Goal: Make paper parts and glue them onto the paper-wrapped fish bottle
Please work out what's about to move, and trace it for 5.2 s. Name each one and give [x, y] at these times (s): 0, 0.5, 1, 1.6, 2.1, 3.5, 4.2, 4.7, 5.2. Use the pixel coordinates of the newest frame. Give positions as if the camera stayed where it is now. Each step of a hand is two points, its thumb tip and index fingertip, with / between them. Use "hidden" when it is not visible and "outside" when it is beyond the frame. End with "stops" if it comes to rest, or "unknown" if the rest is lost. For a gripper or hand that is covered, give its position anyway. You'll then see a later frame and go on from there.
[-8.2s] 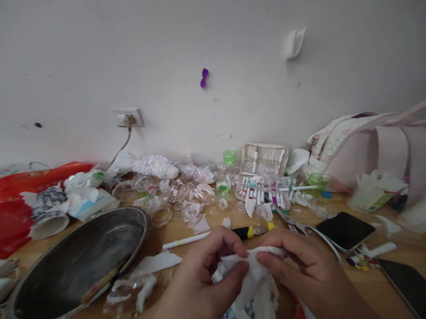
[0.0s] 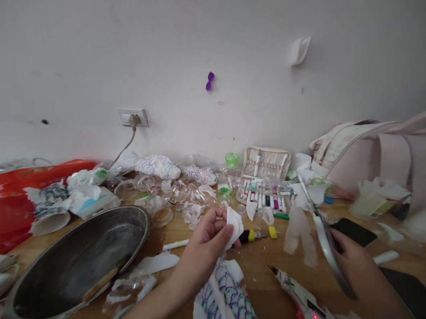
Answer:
white tissue paper piece: [234, 226] [243, 233] [256, 258] [253, 258] [262, 272] [255, 262] [250, 253] [248, 246] [257, 259]
left hand: [240, 224]/[231, 224] [244, 231]/[245, 229] [269, 267]/[253, 261] [261, 251]/[252, 254] [261, 259]/[261, 267] [261, 254]/[262, 266] [267, 253]/[253, 247] [259, 245]/[253, 244] [267, 255]/[259, 254]

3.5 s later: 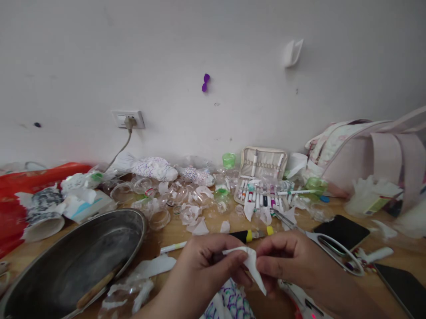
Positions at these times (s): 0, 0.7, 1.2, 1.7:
white tissue paper piece: [250, 262] [245, 253] [243, 247] [253, 259]
left hand: [255, 254]/[257, 266] [261, 252]/[248, 247] [254, 245]/[248, 244] [262, 254]/[254, 254]
right hand: [252, 264]/[253, 271] [250, 256]/[251, 264] [251, 257]/[258, 265] [254, 250]/[249, 253]

